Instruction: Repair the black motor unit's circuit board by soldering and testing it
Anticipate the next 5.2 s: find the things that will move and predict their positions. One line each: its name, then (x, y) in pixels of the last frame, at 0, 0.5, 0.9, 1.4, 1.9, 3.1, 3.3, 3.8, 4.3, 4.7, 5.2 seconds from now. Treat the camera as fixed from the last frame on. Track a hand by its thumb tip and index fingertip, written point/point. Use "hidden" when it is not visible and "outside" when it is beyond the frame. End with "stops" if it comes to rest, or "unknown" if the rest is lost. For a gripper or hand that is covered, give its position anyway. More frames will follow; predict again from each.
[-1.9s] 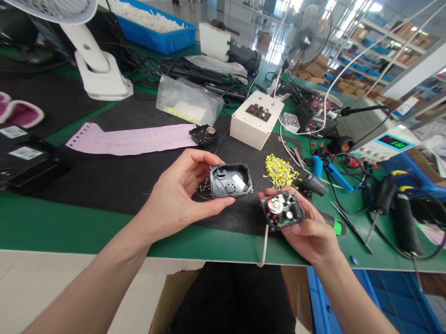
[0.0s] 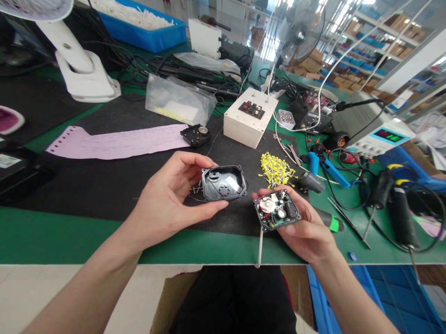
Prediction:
black plastic housing cover: (224, 183) (224, 184) (224, 184) (223, 184) (224, 184) (229, 190) stops
left hand: (224, 206)/(210, 169) (225, 206)/(211, 170) (223, 205)/(211, 170) (223, 205)/(211, 170) (224, 207)/(212, 170) (231, 203)/(223, 180) (231, 205)/(223, 181) (232, 206)/(222, 185) (254, 235)/(247, 186) (267, 232)/(262, 191) (257, 221)/(264, 202)
right hand: (288, 231)/(280, 192) (286, 234)/(282, 193) (282, 235)/(282, 193) (283, 235)/(280, 192) (284, 235)/(280, 193) (298, 225)/(283, 189) (300, 227)/(283, 189) (306, 222)/(278, 189) (303, 223)/(272, 191) (293, 221)/(271, 189) (285, 216)/(273, 190)

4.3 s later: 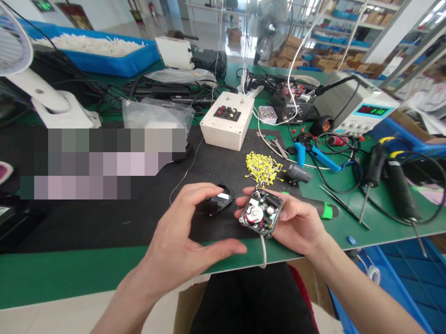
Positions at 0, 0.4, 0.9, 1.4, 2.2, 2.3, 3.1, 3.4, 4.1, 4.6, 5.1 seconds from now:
black motor unit with exposed circuit board: (261, 212) (253, 208) (253, 204) (250, 202) (247, 209) (247, 209) (245, 222) (247, 221) stops
left hand: (238, 240)/(221, 193) (252, 234)/(237, 195) (240, 224)/(241, 206) (237, 223)/(240, 207) (244, 225)/(244, 203) (245, 224)/(245, 204) (251, 253)/(274, 254) (259, 256)/(281, 249) (269, 257)/(286, 246) (258, 250)/(275, 240) (249, 240)/(247, 228)
right hand: (282, 219)/(249, 193) (272, 220)/(248, 190) (262, 216)/(250, 192) (255, 225)/(255, 189) (249, 232)/(252, 194) (249, 233)/(251, 195) (251, 249)/(252, 201) (252, 251)/(252, 202) (255, 254)/(253, 201) stops

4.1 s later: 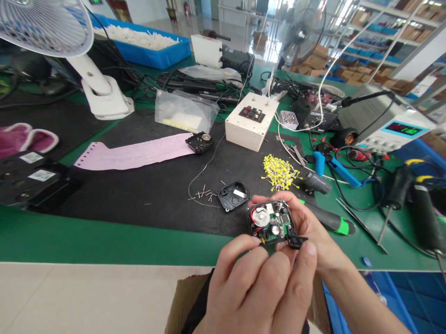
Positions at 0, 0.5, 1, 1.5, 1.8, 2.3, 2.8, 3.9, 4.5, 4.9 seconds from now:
left hand: (289, 261)/(310, 252) (279, 252)/(301, 244) (270, 240)/(272, 228) (266, 241)/(268, 232) (260, 243)/(267, 234) (257, 256)/(275, 255) (261, 257)/(280, 254) (265, 261)/(284, 255) (269, 264)/(286, 253) (266, 260)/(282, 251)

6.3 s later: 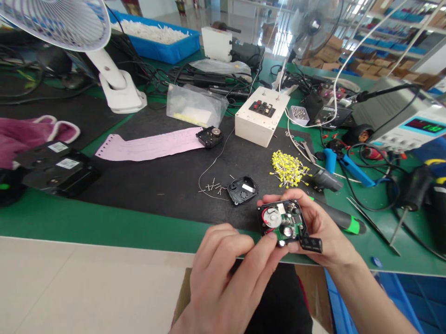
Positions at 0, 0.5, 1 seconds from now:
left hand: (271, 244)/(275, 237) (258, 252)/(264, 238) (250, 244)/(260, 234)
right hand: (287, 253)/(286, 202) (287, 252)/(283, 201) (291, 243)/(281, 197)

